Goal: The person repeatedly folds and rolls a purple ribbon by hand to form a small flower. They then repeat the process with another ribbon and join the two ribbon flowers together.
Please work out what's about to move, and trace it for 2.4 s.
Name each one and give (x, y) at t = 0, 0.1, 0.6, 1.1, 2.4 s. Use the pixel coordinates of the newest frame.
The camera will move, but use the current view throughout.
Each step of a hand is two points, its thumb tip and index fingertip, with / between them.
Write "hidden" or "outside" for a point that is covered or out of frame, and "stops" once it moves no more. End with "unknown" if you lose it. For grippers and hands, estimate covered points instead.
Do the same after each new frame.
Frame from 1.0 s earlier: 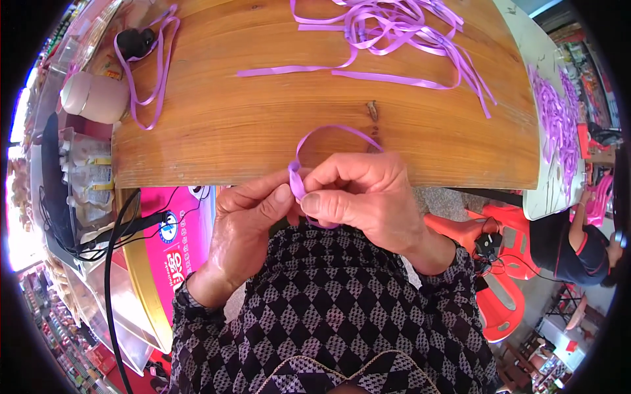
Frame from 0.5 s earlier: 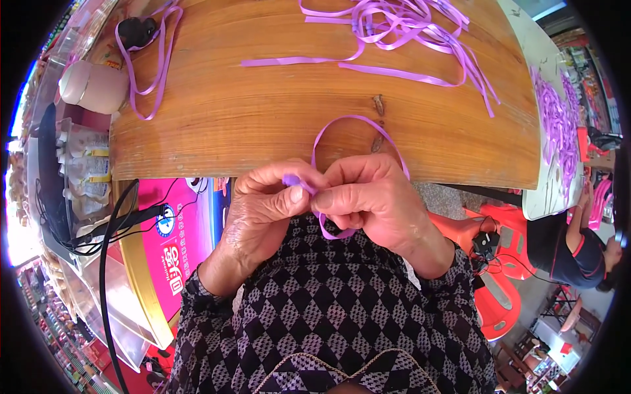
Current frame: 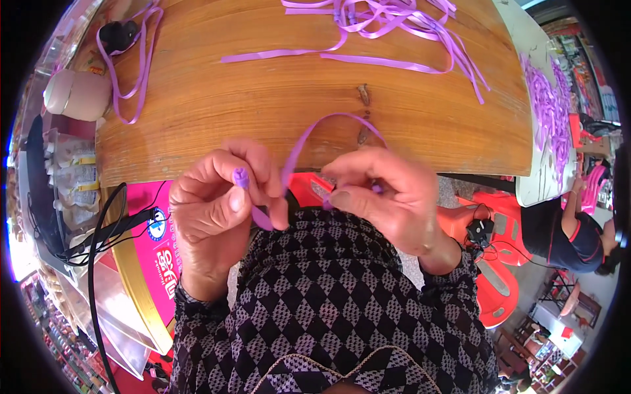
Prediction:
purple ribbon with rolled ends: (260, 215) (274, 175) (351, 203) (359, 197) (351, 200)
left hand: (246, 204)/(252, 193) (274, 182)/(280, 173) (337, 201)/(344, 198) (343, 206)/(347, 203) (330, 190)/(338, 189)
right hand: (331, 204)/(329, 184) (345, 209)/(345, 170) (368, 210)/(375, 176) (370, 205)/(359, 175) (366, 200)/(368, 189)

